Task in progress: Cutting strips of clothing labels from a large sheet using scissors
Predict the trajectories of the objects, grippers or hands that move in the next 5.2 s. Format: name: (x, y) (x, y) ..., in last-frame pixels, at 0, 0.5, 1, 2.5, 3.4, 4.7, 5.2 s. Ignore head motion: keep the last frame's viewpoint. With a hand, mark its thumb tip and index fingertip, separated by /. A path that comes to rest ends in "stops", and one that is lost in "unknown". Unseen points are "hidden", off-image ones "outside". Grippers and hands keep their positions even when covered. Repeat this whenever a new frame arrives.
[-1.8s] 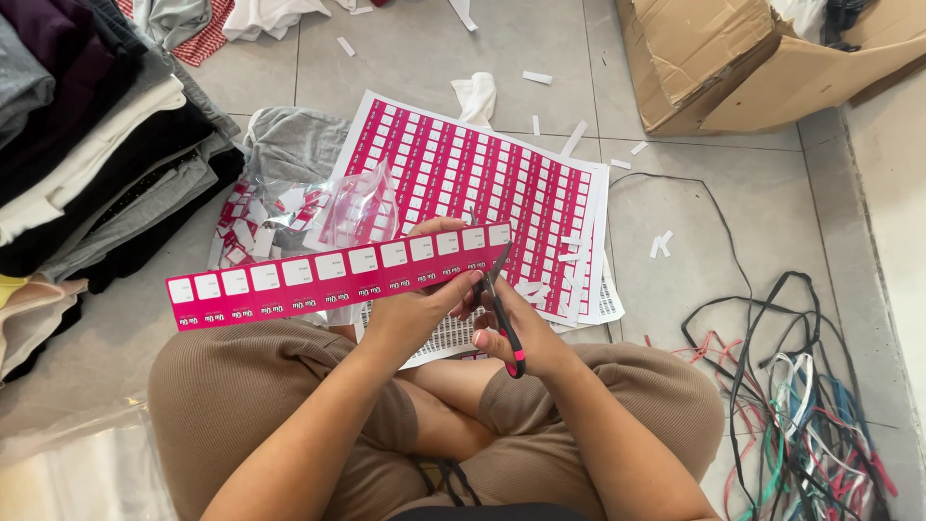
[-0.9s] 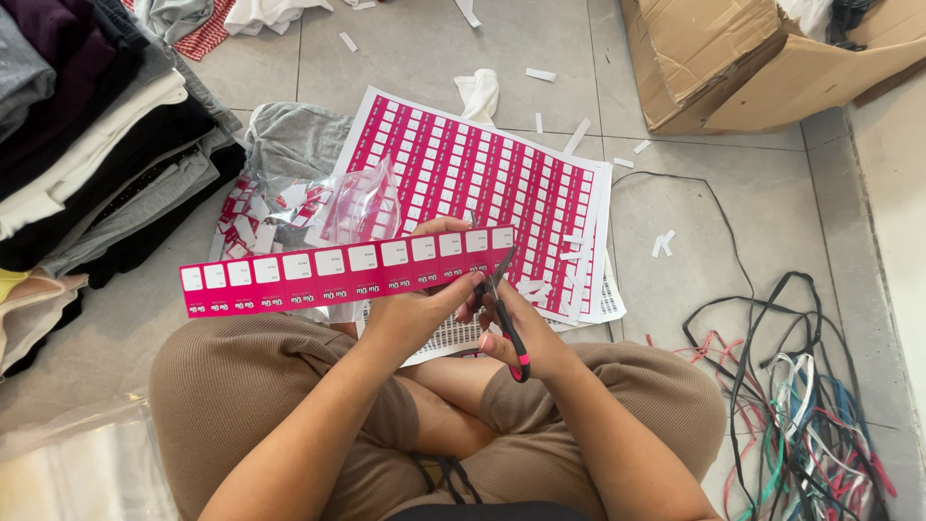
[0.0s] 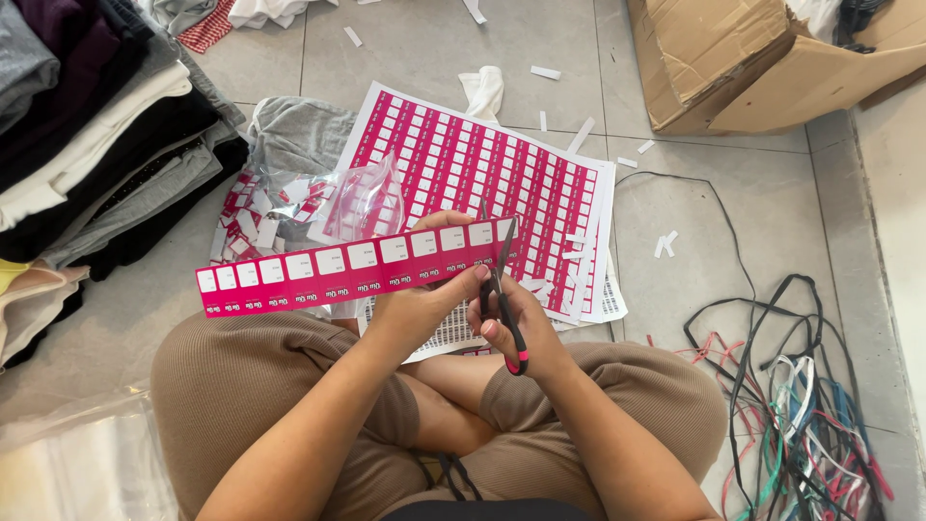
pink label strip: (362, 268) (363, 268) (369, 270) (375, 274) (363, 312) (344, 311) (366, 297)
left hand: (484, 268)/(465, 217) (479, 269)/(460, 217) (488, 276)/(470, 223) (491, 284)/(481, 235) (480, 264)/(468, 240) (486, 272)/(477, 246) (493, 272)/(486, 242)
right hand: (482, 331)/(466, 290) (470, 323)/(471, 299) (482, 335)/(474, 296) (469, 324)/(477, 304) (468, 326)/(476, 304) (473, 322)/(480, 315) (476, 322)/(484, 317)

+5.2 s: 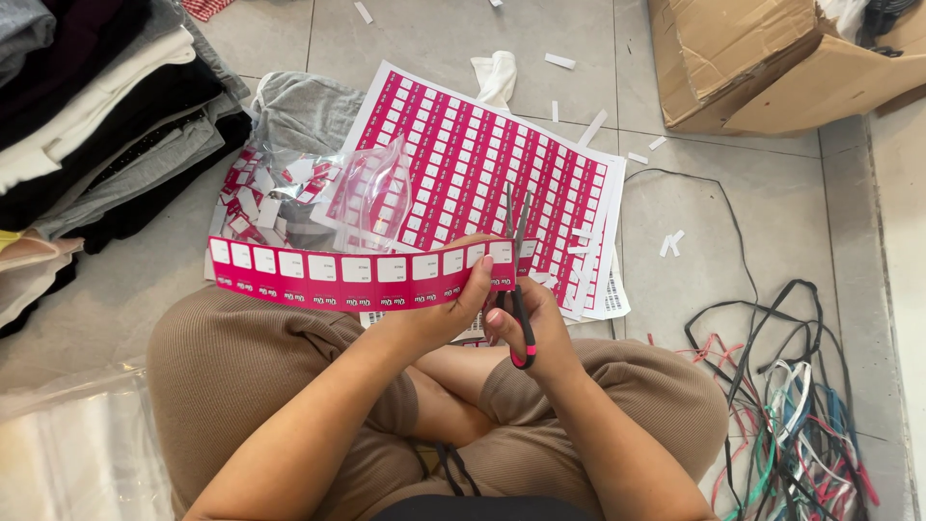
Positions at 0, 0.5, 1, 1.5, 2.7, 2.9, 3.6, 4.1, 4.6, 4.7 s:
pink label strip: (373, 282) (373, 278) (387, 250) (372, 234) (392, 250) (385, 257) (351, 259) (364, 264) (359, 272) (358, 276)
black and pink scissors: (515, 284) (517, 281) (515, 274) (532, 264) (544, 246) (551, 238) (509, 263) (504, 275) stops
left hand: (505, 263)/(499, 231) (500, 275)/(489, 245) (492, 252)/(488, 235) (488, 223)/(478, 225) (488, 245)/(504, 249) (518, 257)/(515, 245) (477, 230)/(458, 184) (496, 243)/(483, 197) (493, 248)/(482, 209) (492, 249)/(483, 212)
right hand: (484, 313)/(491, 308) (488, 309)/(491, 307) (490, 305)/(491, 304) (576, 301)/(490, 273) (497, 278)/(510, 250) (506, 265)/(517, 243) (470, 316)/(487, 253) (487, 337)/(474, 266) stops

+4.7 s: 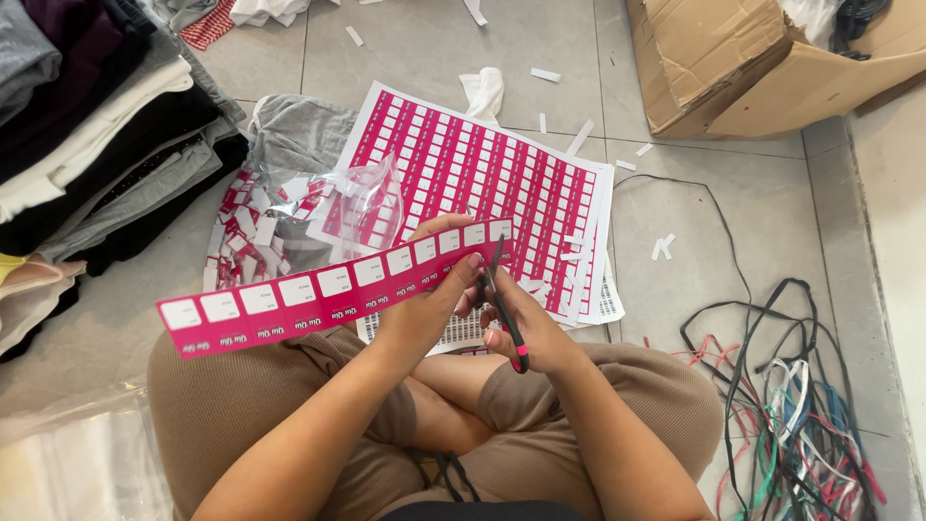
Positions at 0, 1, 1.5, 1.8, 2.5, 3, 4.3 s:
right hand: (480, 342)/(462, 274) (492, 341)/(460, 284) (486, 337)/(464, 294) (481, 336)/(465, 297) (475, 340)/(468, 295) (476, 341)/(471, 299) (482, 352)/(475, 298)

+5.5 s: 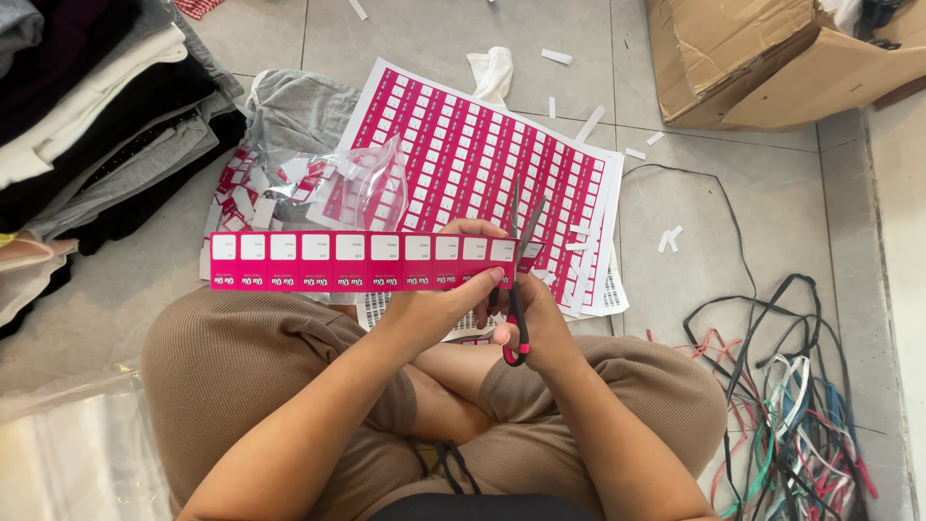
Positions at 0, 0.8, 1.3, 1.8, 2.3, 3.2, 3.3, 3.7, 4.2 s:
pink label strip: (365, 262) (366, 260) (370, 250) (387, 198) (290, 169) (401, 222) (404, 215) (412, 250) (366, 255)
black and pink scissors: (515, 278) (510, 272) (506, 263) (514, 263) (533, 245) (550, 242) (553, 241) (586, 234) (512, 278)
left hand: (504, 277)/(505, 235) (494, 262)/(489, 223) (486, 253)/(484, 224) (474, 268)/(512, 260) (397, 216)/(409, 225) (499, 258)/(500, 236) (507, 267)/(502, 235) (522, 287)/(508, 232) (484, 243)/(467, 181)
right hand: (485, 343)/(486, 293) (484, 311)/(486, 299) (491, 298)/(477, 276) (520, 281)/(471, 266) (540, 257)/(499, 248) (481, 265)/(499, 231) (502, 269)/(519, 242) (528, 251)/(552, 231) (489, 322)/(480, 259)

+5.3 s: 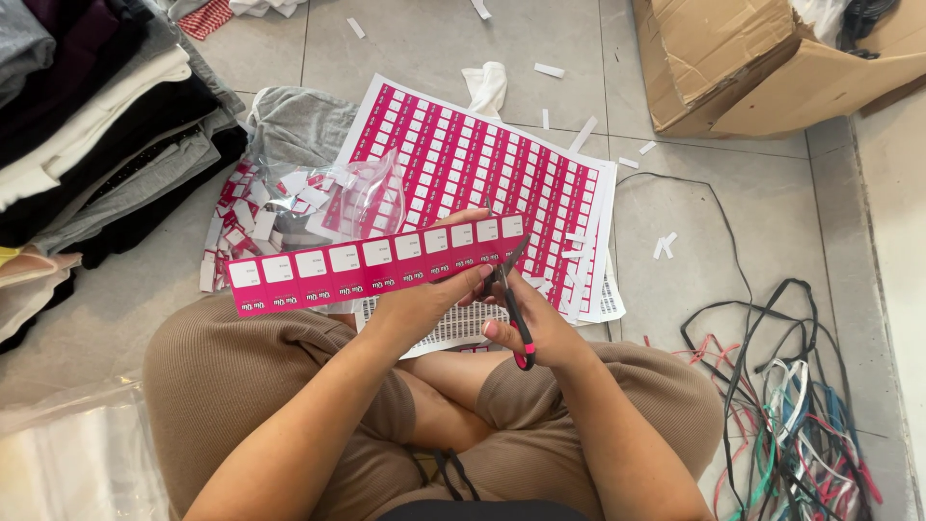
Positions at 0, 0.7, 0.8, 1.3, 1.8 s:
right hand: (477, 331)/(471, 267) (478, 330)/(469, 265) (478, 331)/(468, 267) (480, 332)/(470, 283) (477, 322)/(471, 289)

